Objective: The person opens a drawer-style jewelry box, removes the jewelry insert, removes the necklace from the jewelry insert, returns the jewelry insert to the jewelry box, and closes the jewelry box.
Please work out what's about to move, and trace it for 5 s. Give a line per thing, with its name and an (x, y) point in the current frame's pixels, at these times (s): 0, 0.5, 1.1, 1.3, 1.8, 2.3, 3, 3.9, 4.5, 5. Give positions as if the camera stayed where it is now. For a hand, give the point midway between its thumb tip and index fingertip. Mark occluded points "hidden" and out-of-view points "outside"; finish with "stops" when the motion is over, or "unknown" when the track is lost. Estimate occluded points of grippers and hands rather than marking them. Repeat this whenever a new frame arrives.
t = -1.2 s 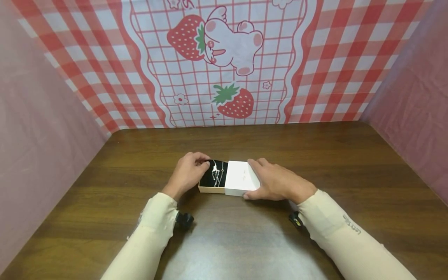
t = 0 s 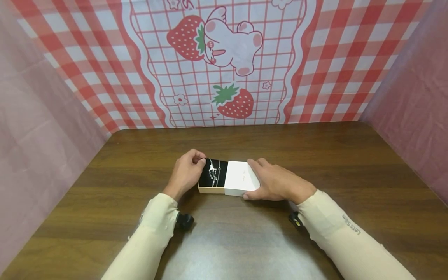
black square jewelry insert: (213, 173) (211, 172) (209, 172) (207, 171) (205, 168) (208, 167) (217, 167) (227, 167) (233, 169) (234, 170)
silver pendant necklace: (214, 170) (209, 170) (207, 168) (206, 167) (204, 165) (207, 164) (215, 164) (224, 164) (231, 166) (231, 167)
left hand: (210, 158) (204, 158) (203, 157) (201, 156) (199, 154) (202, 153) (209, 155) (216, 155) (223, 157) (225, 157)
right hand: (250, 177) (250, 177) (250, 177) (250, 177) (250, 176) (248, 169) (249, 165) (247, 165) (246, 166) (247, 170)

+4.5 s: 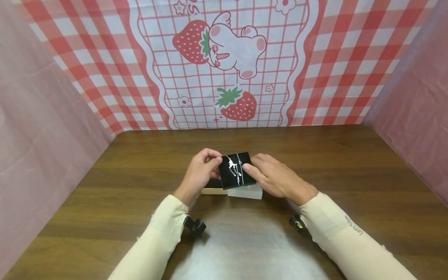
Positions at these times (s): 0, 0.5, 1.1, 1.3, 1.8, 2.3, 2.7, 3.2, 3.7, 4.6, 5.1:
black square jewelry insert: (237, 170) (237, 172) (238, 172) (239, 172) (239, 174) (239, 176) (241, 174) (241, 174) (242, 176) (243, 177) (244, 171)
silver pendant necklace: (234, 167) (234, 169) (235, 170) (235, 170) (236, 173) (235, 176) (236, 176) (235, 175) (237, 178) (240, 175) (239, 169)
left hand: (226, 158) (228, 158) (229, 159) (229, 159) (237, 161) (237, 165) (236, 165) (234, 165) (232, 170) (230, 171) (229, 168)
right hand: (249, 168) (251, 171) (252, 171) (250, 170) (250, 170) (251, 171) (253, 168) (254, 167) (253, 168) (253, 167) (258, 163)

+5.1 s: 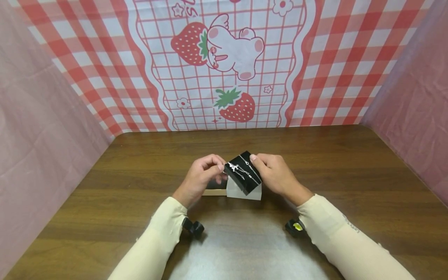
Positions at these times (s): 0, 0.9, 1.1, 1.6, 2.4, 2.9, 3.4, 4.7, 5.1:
black square jewelry insert: (243, 172) (244, 169) (244, 169) (245, 170) (245, 170) (245, 168) (247, 164) (250, 153) (249, 151)
silver pendant necklace: (237, 170) (237, 166) (237, 166) (236, 169) (236, 167) (235, 166) (234, 164) (225, 163) (218, 161)
left hand: (227, 168) (228, 167) (227, 167) (233, 165) (230, 165) (229, 164) (228, 163) (218, 159) (213, 158)
right hand: (257, 163) (262, 161) (261, 161) (261, 162) (261, 162) (262, 161) (264, 158) stops

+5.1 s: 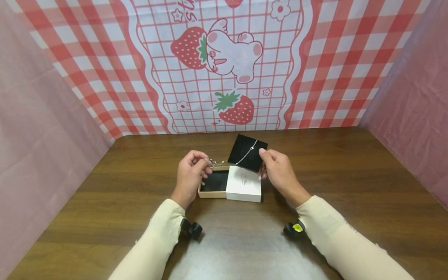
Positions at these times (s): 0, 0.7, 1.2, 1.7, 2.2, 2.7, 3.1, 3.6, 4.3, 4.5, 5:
black square jewelry insert: (248, 153) (246, 156) (246, 157) (246, 157) (245, 158) (245, 160) stops
silver pendant necklace: (218, 163) (215, 164) (215, 165) (213, 164) (213, 163) (214, 162) (209, 156) (200, 151) (193, 148) (192, 148) (171, 142)
left hand: (212, 160) (213, 160) (212, 159) (210, 158) (212, 156) (204, 151) (198, 146) (185, 141) (176, 139) (176, 138) (169, 135)

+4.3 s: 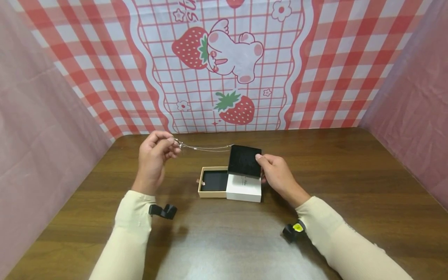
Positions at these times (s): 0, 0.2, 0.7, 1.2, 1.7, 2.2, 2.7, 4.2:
silver pendant necklace: (193, 148) (193, 148) (172, 142) (174, 148) (174, 151) (168, 162) (174, 164) (183, 175)
left hand: (177, 138) (176, 137) (170, 134) (166, 134) (166, 137) (166, 141) (171, 147) (185, 159)

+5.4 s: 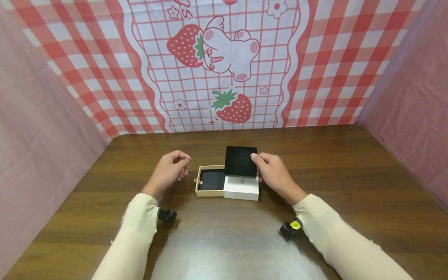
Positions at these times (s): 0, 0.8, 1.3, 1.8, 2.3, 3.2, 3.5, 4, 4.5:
black square jewelry insert: (241, 162) (241, 161) (241, 162) (240, 162) (240, 162) (236, 165) (230, 165) (224, 169) (218, 172)
left hand: (194, 160) (207, 164) (211, 166) (208, 167) stops
right hand: (258, 163) (258, 163) (258, 163) (258, 163) (257, 163) (252, 164) (246, 164) (240, 166) (233, 168)

